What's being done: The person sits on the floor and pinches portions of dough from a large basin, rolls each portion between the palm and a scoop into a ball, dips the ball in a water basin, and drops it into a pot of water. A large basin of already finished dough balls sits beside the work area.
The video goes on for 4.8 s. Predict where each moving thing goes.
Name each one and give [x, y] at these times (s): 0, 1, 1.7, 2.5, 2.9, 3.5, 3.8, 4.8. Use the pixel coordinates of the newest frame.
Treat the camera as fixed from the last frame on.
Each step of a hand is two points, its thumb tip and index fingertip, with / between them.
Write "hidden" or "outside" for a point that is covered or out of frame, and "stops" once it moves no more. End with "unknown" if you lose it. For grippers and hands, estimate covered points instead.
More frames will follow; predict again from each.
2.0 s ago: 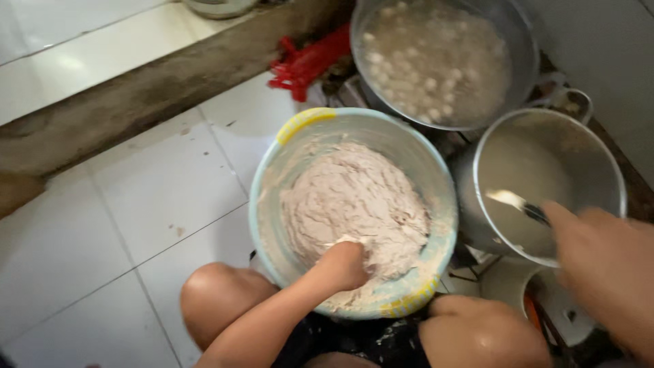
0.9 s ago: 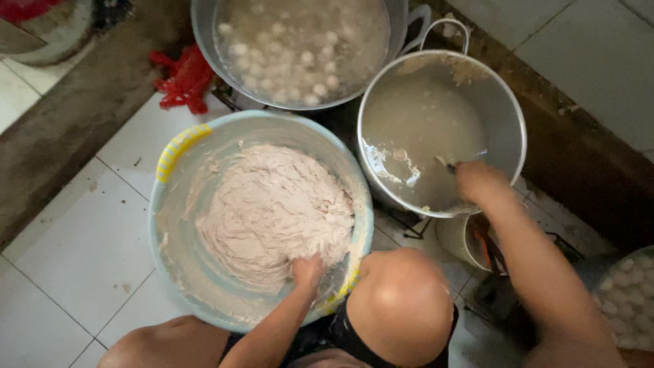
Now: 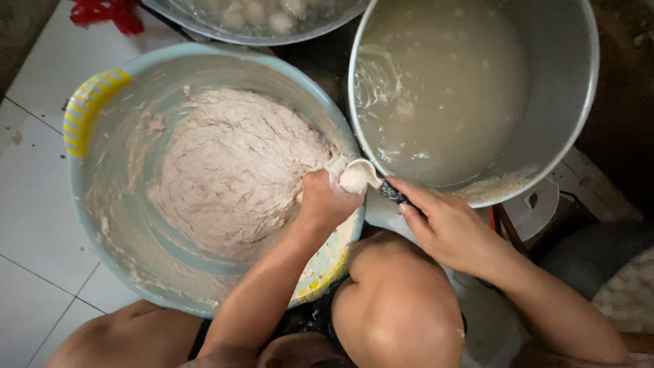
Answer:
small white scoop with black handle: [377, 183] [383, 192] [432, 119] [383, 194] [405, 170] [466, 122] [444, 133] [435, 155]
mass of pale pink dough: [240, 169] [242, 169] [243, 172] [242, 168] [260, 175] [257, 173] [257, 172] [249, 176]
left hand: [367, 179]/[357, 171] [369, 192]/[360, 185] [330, 170]/[320, 167] [367, 190]/[360, 181] [227, 140]/[217, 135] [264, 237]/[260, 227] [327, 187]/[323, 180] [349, 173]/[342, 172]
right hand: [403, 209]/[393, 179] [407, 220]/[395, 184] [447, 146]/[440, 115] [409, 214]/[397, 189] [428, 193]/[415, 178] [482, 150]/[488, 130] [454, 166]/[463, 144] [456, 177]/[452, 148]

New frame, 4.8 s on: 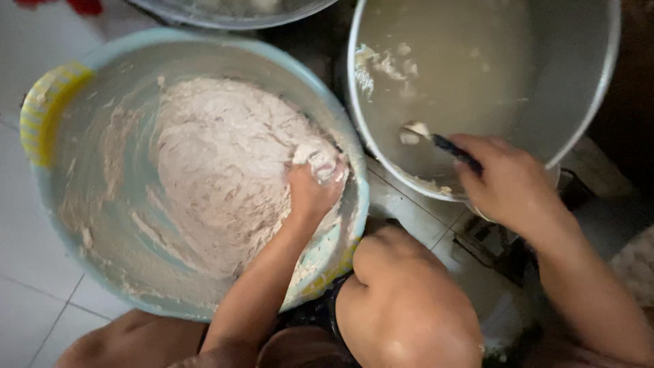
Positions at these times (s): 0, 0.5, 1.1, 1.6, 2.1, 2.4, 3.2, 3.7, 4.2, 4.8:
small white scoop with black handle: [435, 140] [383, 195] [451, 147] [386, 195] [454, 116] [463, 116] [449, 153] [392, 193] [449, 145] [382, 191]
left hand: [343, 162]/[337, 162] [367, 192]/[361, 177] [352, 175]/[340, 172] [368, 185]/[353, 182] [331, 150]/[307, 146] [352, 167]/[345, 159] [345, 163]/[325, 165] [376, 180]/[367, 179] [349, 174]/[340, 171] [371, 181]/[362, 176]
right hand: [459, 164]/[453, 133] [406, 223]/[395, 188] [462, 176]/[458, 145] [412, 220]/[395, 190] [475, 145]/[473, 113] [474, 156]/[475, 135] [469, 174]/[462, 140] [419, 218]/[405, 184] [473, 167]/[466, 136] [407, 217]/[395, 182]

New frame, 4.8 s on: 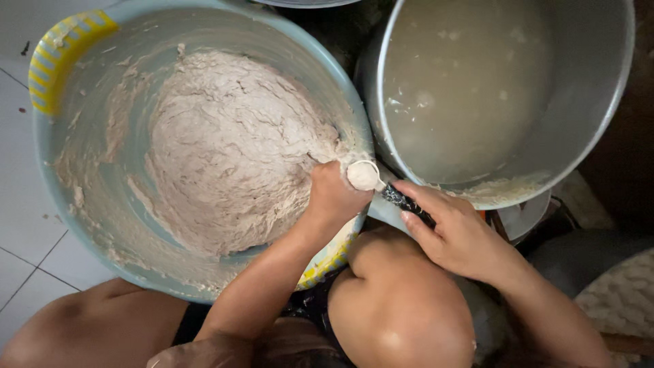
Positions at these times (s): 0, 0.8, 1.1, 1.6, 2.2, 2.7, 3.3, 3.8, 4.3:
small white scoop with black handle: [384, 188] [478, 88] [402, 182] [423, 149] [393, 184] [430, 131] [388, 182] [486, 109] [479, 139]
mass of pale pink dough: [237, 150] [235, 153] [233, 153] [232, 155] [235, 153] [229, 155] [231, 150] [250, 154] [241, 162]
left hand: [371, 180]/[364, 173] [349, 155]/[337, 149] [372, 170]/[363, 167] [345, 158]/[327, 162] [377, 179]/[366, 172] [347, 165]/[336, 158] [376, 180]/[370, 169] [216, 68]/[192, 80] [308, 179]/[291, 174]
right hand: [407, 216]/[398, 181] [482, 121]/[491, 92] [434, 206]/[424, 183] [444, 186]/[436, 152] [416, 215]/[405, 178] [448, 161]/[441, 123] [410, 211]/[402, 174] [494, 140]/[502, 104] [484, 172]/[496, 139]

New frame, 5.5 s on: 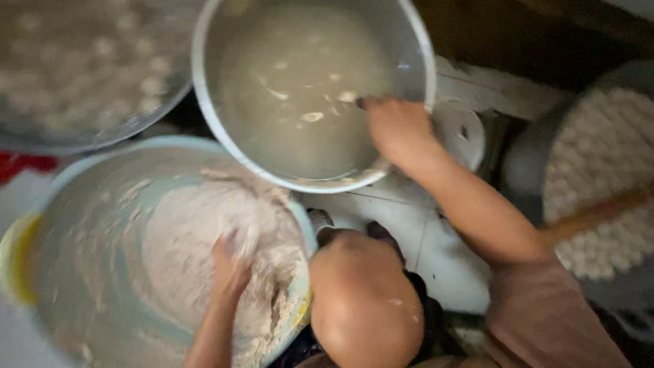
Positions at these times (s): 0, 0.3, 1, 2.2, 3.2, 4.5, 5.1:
small white scoop with black handle: [357, 100] [325, 132] [321, 152] [330, 122] [330, 122] [355, 102] [382, 102]
mass of pale pink dough: [220, 250] [206, 248] [208, 253] [200, 252] [200, 251] [215, 246] [223, 251]
left hand: [251, 238]/[234, 227] [284, 194]/[275, 202] [283, 188]/[273, 203] [289, 192]/[287, 202] [290, 192]/[285, 196] [312, 255]/[305, 260] [236, 257]/[227, 266]
right hand: [378, 115]/[375, 107] [355, 153]/[342, 137] [348, 166]/[330, 143] [355, 142]/[338, 117] [351, 140]/[340, 115] [381, 120]/[365, 95] [392, 122]/[388, 98]

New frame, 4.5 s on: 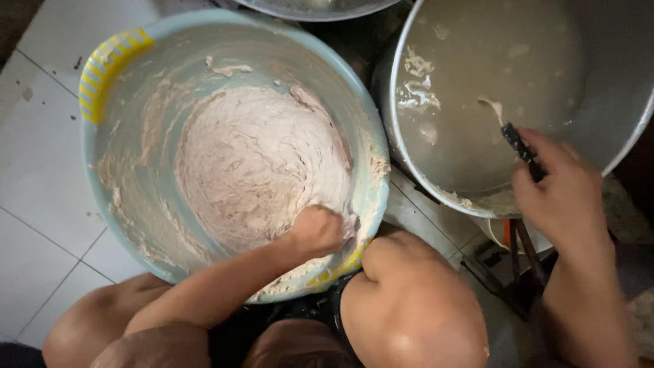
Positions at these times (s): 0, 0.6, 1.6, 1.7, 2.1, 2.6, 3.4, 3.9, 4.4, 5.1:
small white scoop with black handle: [507, 130] [533, 148] [487, 132] [488, 128] [428, 182] [410, 178] [405, 195] [434, 160] [422, 183] [455, 139]
left hand: [344, 231]/[333, 230] [271, 186]/[257, 188] [272, 244]/[270, 229] [304, 245]/[305, 228] [369, 177]/[359, 172] [364, 184]/[354, 174] [390, 189]/[382, 178] [356, 168]/[336, 163] [390, 178]/[372, 171] [363, 167]/[354, 163]
right hand: [521, 165]/[523, 130] [530, 174]/[541, 148] [507, 164]/[507, 143] [508, 157]/[510, 135] [452, 209]/[440, 185] [435, 206]/[423, 178] [427, 224]/[419, 191] [459, 187]/[442, 160] [451, 210]/[442, 180] [474, 168]/[478, 134]

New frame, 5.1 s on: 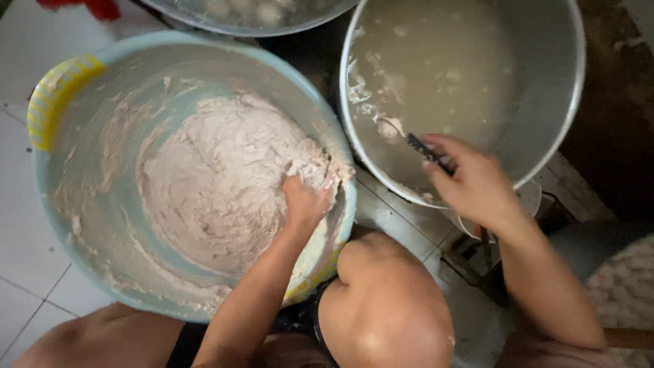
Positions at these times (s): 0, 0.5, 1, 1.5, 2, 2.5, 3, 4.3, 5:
small white scoop with black handle: [411, 139] [370, 190] [390, 149] [403, 97] [369, 184] [433, 156] [374, 196] [439, 145] [363, 215]
left hand: [332, 174]/[323, 171] [357, 190]/[352, 177] [303, 155]/[284, 152] [344, 163]/[335, 161] [361, 180]/[349, 172] [336, 175]/[328, 173] [366, 191]/[355, 185] [337, 227]/[329, 227] [318, 213]/[318, 209]
right hand: [431, 164]/[431, 133] [395, 218]/[382, 182] [414, 174]/[398, 147] [420, 126]/[421, 97] [395, 209]/[385, 181] [454, 178]/[449, 148] [397, 219]/[386, 189] [448, 174]/[455, 150] [387, 229]/[370, 209]

